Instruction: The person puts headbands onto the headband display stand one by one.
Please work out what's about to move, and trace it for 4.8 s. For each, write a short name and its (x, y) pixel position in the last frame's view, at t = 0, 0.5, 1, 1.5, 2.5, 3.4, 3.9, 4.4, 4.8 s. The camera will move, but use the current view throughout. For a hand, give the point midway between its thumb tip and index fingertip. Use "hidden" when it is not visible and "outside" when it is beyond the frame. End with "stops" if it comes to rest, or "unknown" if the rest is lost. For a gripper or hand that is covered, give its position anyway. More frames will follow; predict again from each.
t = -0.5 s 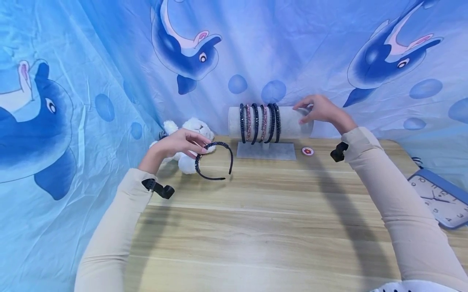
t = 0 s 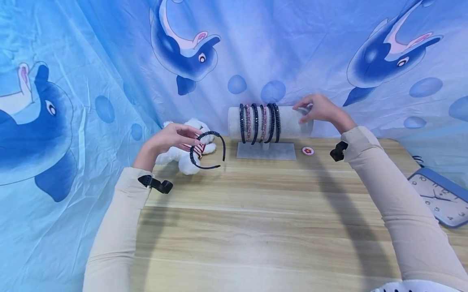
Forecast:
black beaded headband: (200, 137) (203, 128) (210, 122) (217, 122) (226, 121) (226, 121) (229, 121) stops
left hand: (194, 138) (199, 125) (207, 118) (216, 114) (224, 110) (224, 110) (226, 113) stops

